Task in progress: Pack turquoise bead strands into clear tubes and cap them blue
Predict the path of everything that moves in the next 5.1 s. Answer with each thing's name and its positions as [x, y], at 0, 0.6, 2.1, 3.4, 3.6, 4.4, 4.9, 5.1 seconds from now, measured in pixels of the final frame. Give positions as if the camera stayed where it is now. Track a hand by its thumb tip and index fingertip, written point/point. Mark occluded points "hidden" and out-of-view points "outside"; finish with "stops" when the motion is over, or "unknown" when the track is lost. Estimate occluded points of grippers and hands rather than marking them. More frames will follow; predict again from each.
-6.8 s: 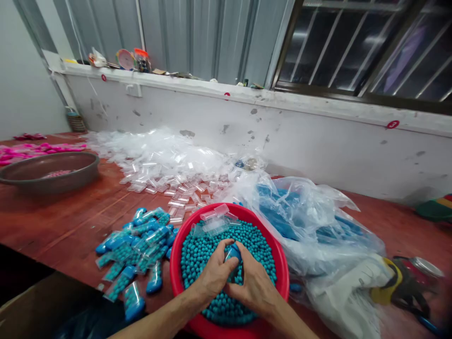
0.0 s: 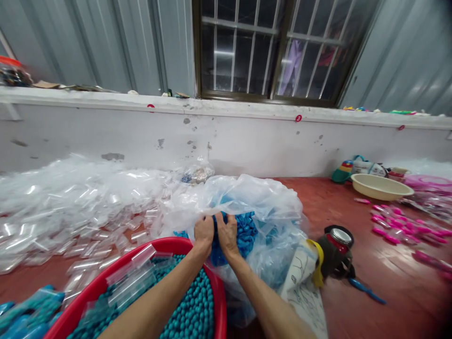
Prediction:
handful of blue caps: [216, 235] [180, 254] [165, 294] stops
clear bead tube: hidden hidden outside outside [156, 337] outside outside outside
blue cap: hidden hidden hidden hidden hidden [144, 328] outside outside
left hand: [208, 212]/[211, 214] [173, 255]/[177, 250] outside outside [171, 338]/outside outside outside outside/[134, 330]
right hand: [219, 210]/[212, 215] [179, 257]/[180, 255] outside [159, 307]/[161, 302] [165, 298]/[167, 303] [148, 335]/[141, 318] outside outside

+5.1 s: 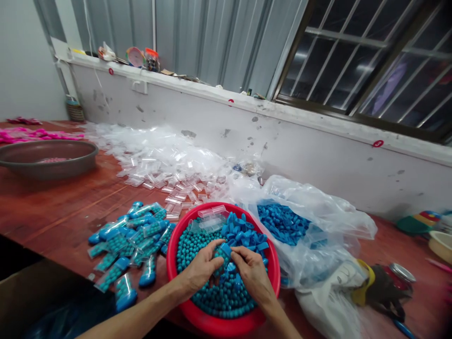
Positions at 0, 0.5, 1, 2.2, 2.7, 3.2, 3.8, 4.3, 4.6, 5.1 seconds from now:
clear bead tube: hidden hidden hidden hidden hidden [211, 239] [215, 235] [216, 263] [225, 253] [225, 256]
blue cap: hidden hidden hidden hidden hidden hidden hidden [229, 256] [249, 238] [231, 243]
left hand: [227, 259]/[226, 243] [226, 252]/[227, 245] [227, 262]/[229, 245] [200, 231]/[205, 224] [200, 242]/[205, 244] [216, 236]/[215, 231] [219, 232]/[218, 234] [229, 262]/[227, 263] [233, 251]/[230, 251] [232, 251]/[229, 252]
right hand: [232, 252]/[226, 254] [235, 260]/[228, 252] [216, 289]/[224, 243] [220, 260]/[214, 261] [229, 242]/[224, 241] [228, 235]/[225, 229] [226, 252]/[223, 248] [238, 257]/[235, 260] [250, 243]/[245, 240] [238, 251]/[232, 247]

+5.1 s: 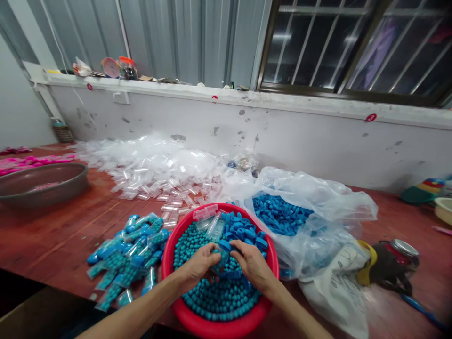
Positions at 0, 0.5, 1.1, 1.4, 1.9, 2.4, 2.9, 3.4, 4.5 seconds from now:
clear bead tube: [219, 259] [218, 260] [216, 263] [218, 262] [218, 267] [146, 232] hidden hidden hidden
blue cap: [225, 245] [223, 250] [219, 254] [217, 249] [216, 256] hidden hidden hidden hidden
clear bead tube: hidden hidden hidden hidden hidden hidden [203, 225] [215, 233] [207, 268]
left hand: [225, 254]/[224, 254] [224, 254]/[224, 244] [222, 257]/[223, 250] [223, 256]/[223, 241] [225, 259]/[225, 255] [152, 234]/[155, 220] [199, 234]/[202, 222] [213, 244]/[219, 244] [202, 282]/[215, 252]
right hand: [232, 253]/[226, 249] [229, 254]/[222, 252] [228, 251]/[226, 232] [212, 289]/[217, 240] [207, 286]/[214, 251] [225, 251]/[217, 248] [211, 224]/[207, 222] [218, 229]/[217, 226] [214, 266]/[212, 262]

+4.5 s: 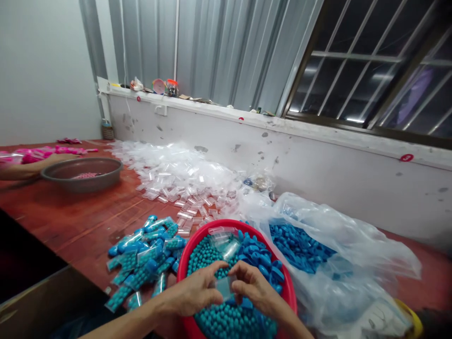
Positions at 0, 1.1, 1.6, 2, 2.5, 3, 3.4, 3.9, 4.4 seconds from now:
clear bead tube: [225, 287] [225, 257] [216, 257] [230, 256] [209, 263] [231, 287] [241, 273] [220, 275] [221, 277]
left hand: [220, 302]/[233, 272] [223, 262]/[224, 263] [213, 253]/[210, 260] [233, 247]/[234, 241] [206, 251]/[208, 246] [239, 290]/[238, 287] [247, 271]/[244, 267] [225, 267]/[224, 263] [229, 276]/[227, 276]
right hand: [232, 288]/[230, 282] [228, 264]/[229, 264] [241, 285]/[236, 287] [235, 259]/[233, 257] [232, 260]/[227, 252] [252, 284]/[245, 279] [263, 287]/[258, 283] [256, 268]/[252, 273] [237, 270]/[236, 266]

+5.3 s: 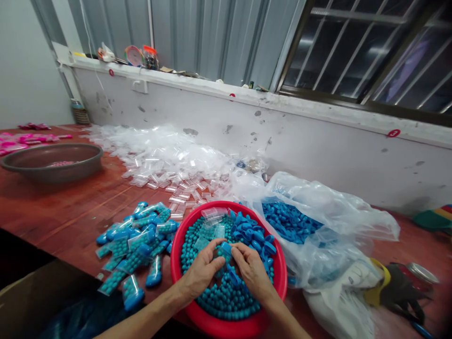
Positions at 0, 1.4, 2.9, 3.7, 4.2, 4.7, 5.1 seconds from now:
clear bead tube: hidden hidden [211, 242] [222, 271] [239, 251] [230, 246] [214, 242]
left hand: [228, 258]/[226, 242] [227, 260]/[229, 243] [207, 246]/[210, 236] [232, 273]/[230, 267] [244, 246]/[241, 246] [240, 252]/[234, 250] [220, 236]/[214, 239]
right hand: [231, 247]/[224, 251] [213, 289]/[222, 243] [216, 252]/[213, 250] [245, 261]/[239, 256] [250, 252]/[246, 241] [238, 244]/[236, 238] [246, 260]/[236, 259]

